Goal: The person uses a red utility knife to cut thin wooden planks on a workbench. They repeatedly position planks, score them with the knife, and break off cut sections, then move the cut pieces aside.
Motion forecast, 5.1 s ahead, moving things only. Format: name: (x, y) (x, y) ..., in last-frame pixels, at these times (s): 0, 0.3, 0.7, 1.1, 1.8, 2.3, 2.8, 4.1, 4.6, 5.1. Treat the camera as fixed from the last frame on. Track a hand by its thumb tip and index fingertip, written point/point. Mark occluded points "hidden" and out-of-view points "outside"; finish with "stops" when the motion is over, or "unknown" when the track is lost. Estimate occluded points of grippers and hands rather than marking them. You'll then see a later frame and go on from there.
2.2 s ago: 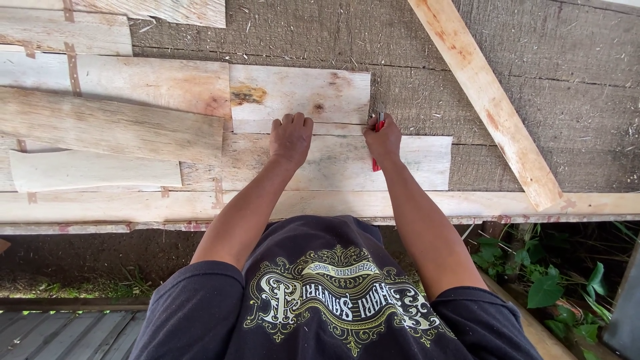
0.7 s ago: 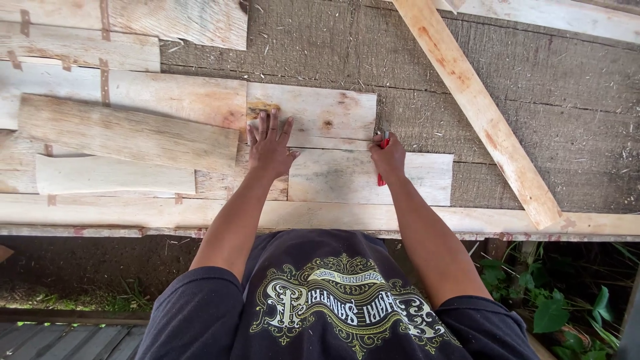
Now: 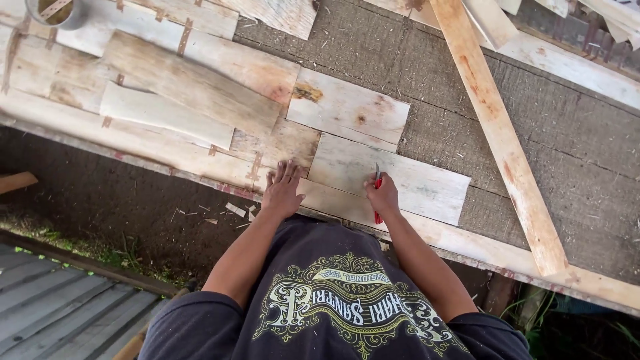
red utility knife: (378, 192) (376, 191) (349, 178) (286, 143) (288, 148) (311, 156) (309, 153) (263, 137) (195, 112) (182, 87)
long tan veneer sheet: (192, 83) (192, 83) (192, 83) (193, 86) (208, 45) (221, 87) (214, 106) (193, 119) (185, 119) (190, 111)
left hand: (304, 197)/(299, 168) (307, 209)/(300, 183) (286, 172)/(279, 158) (231, 130)/(228, 129) (206, 82)/(212, 90) (224, 100)/(232, 118) (218, 120)/(230, 135) (150, 123)/(155, 135) (103, 131)/(112, 133) (58, 104)/(72, 109)
right hand: (364, 184)/(369, 179) (364, 184)/(371, 178) (335, 165)/(341, 164) (273, 128)/(282, 130) (287, 127)/(295, 130) (306, 137)/(310, 137) (298, 137)/(303, 136) (246, 136)/(261, 134) (177, 115)/(195, 111) (160, 88)/(179, 89)

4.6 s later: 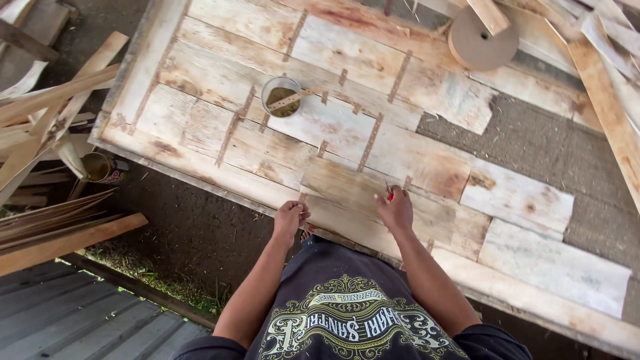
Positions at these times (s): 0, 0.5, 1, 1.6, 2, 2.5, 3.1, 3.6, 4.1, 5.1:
red utility knife: (390, 196) (383, 174) (329, 58) outside outside outside (286, 32) (289, 34) (303, 65) (312, 53)
pale cracked veneer strip: hidden hidden hidden outside outside outside outside outside outside (165, 44)
split veneer strip with a dark knot: hidden hidden hidden hidden hidden outside (333, 4) (332, 5) (339, 37) (381, 89)
left hand: (300, 205)/(304, 207) (278, 184)/(285, 188) (235, 21)/(240, 27) outside outside outside outside outside outside (239, 4)/outside
right hand: (375, 198)/(386, 194) (367, 175)/(375, 174) (315, 41)/(324, 45) outside outside outside (299, 8)/(302, 18) (298, 11)/(304, 20) (315, 43)/(321, 49) (322, 27)/(321, 30)

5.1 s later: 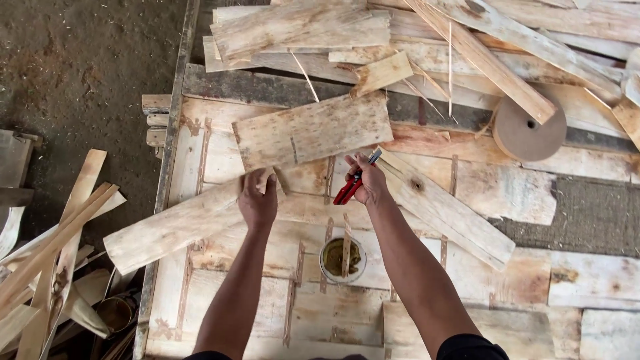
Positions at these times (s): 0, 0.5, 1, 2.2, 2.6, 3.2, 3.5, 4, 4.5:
red utility knife: (353, 183) (338, 92) (374, 61) (409, 252) (421, 304) outside outside outside outside
brown-streaked veneer strip with a ragged end: (290, 25) (290, 25) (287, 19) (350, 146) stops
greyish veneer strip with a split end: (330, 35) (330, 35) (335, 28) (314, 191) (338, 245) (461, 266) (477, 282) (470, 273) (468, 263)
short cream veneer sheet: hidden hidden (239, 50) (272, 219) (290, 285) (395, 293) (399, 288) (403, 275) (443, 301)
left hand: (273, 173)/(263, 168) (288, 55)/(288, 64) (294, 42)/(296, 51) (283, 225)/(265, 212) (295, 278)/(285, 269) (382, 300)/(373, 284) (381, 296)/(374, 284) (382, 281)/(379, 270) (419, 299)/(418, 297)
right hand: (357, 155)/(355, 155) (344, 64)/(342, 65) (379, 33)/(381, 37) (410, 232)/(412, 230) (427, 284)/(434, 279) (477, 352)/(478, 352) outside outside outside

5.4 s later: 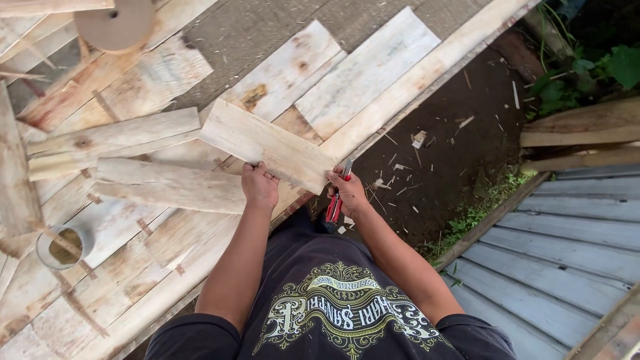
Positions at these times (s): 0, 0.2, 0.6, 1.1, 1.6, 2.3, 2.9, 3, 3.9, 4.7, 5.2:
red utility knife: (337, 198) (348, 191) (373, 159) (390, 94) (352, 69) (328, 73) (242, 160) (237, 163) (50, 118) (9, 93) (180, 69)
wide speckled veneer sheet: outside outside outside outside outside outside outside outside outside outside (80, 98)
brown-streaked veneer strip with a ragged end: (14, 165) (14, 165) (14, 165) (14, 165) (14, 165) (14, 165) (14, 165) (14, 165) (14, 165) (22, 152) (104, 168)
short cream veneer sheet: (268, 146) (281, 139) (303, 118) (320, 103) (281, 97) (279, 115) (288, 113) stops
left hand: (262, 160)/(259, 159) (274, 156)/(271, 155) (300, 129)/(296, 126) (321, 111)/(316, 110) (287, 104)/(283, 108) (262, 136)/(268, 144) (201, 194)/(191, 212) (199, 192)/(192, 209) (36, 138)/(32, 150) (36, 150)/(61, 144) (121, 177)/(136, 176)
right hand: (327, 171)/(332, 172) (340, 167)/(343, 168) (368, 130)/(368, 133) (381, 95)/(385, 101) (335, 60)/(336, 60) (314, 74)/(321, 74) (224, 169)/(228, 163) (220, 172)/(223, 166) (24, 123)/(34, 116) outside (167, 69)/(165, 68)

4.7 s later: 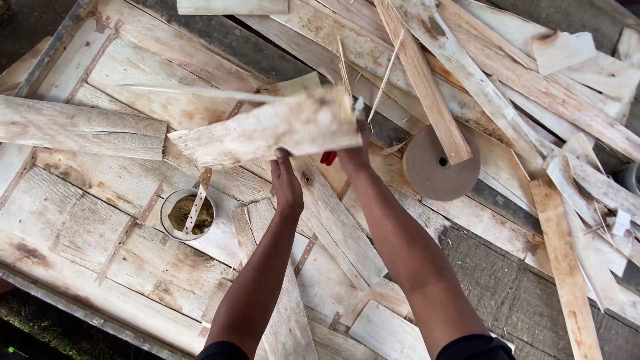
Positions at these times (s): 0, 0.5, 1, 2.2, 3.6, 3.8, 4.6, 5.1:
red utility knife: (335, 147) (415, 262) outside outside outside outside outside outside
wide speckled veneer sheet: (215, 93) (351, 186) (387, 286) outside outside outside outside (560, 350)
brown-streaked veneer strip with a ragged end: (268, 128) (277, 194) (267, 207) stops
long narrow orange-tinted plank: (567, 280) (567, 280) (567, 280) (567, 280) (567, 280) (567, 280) (542, 330) (570, 343)
left hand: (278, 157)/(289, 158) (277, 226)/(280, 221) (379, 323)/(352, 306) (365, 342)/(366, 329) (399, 347)/(401, 346) (420, 352)/(421, 350) (477, 359)/(479, 358) outside/(489, 359)
right hand: (324, 122)/(327, 108) (409, 246)/(410, 247) outside/(420, 338) outside outside outside outside outside

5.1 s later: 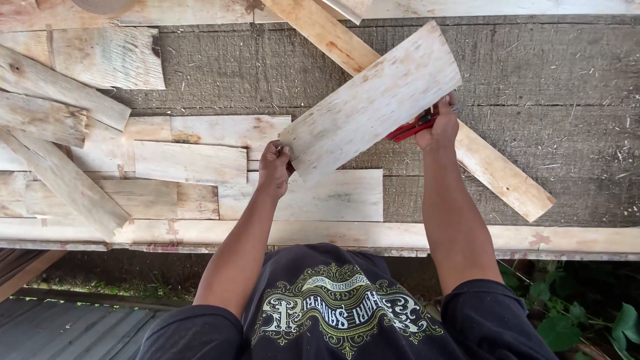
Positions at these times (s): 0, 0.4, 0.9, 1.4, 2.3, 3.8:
red utility knife: (415, 125) (391, 143) (459, 107) (452, 159) (353, 206) (339, 157)
wide speckled veneer sheet: (370, 100) (369, 107) (373, 104) (391, 127) (393, 125) (389, 123)
long narrow orange-tinted plank: (400, 90) (402, 85) (447, 38) (420, 54) stops
left hand: (285, 146)/(284, 144) (288, 146)/(287, 143) (285, 137)/(284, 133) (309, 125)/(307, 114) (327, 161)/(325, 125) (319, 157)/(316, 113)
right hand: (446, 97)/(447, 94) (409, 116)/(401, 118) (501, 86)/(486, 67) (488, 132)/(487, 132) (348, 181)/(347, 184) (328, 152)/(336, 156)

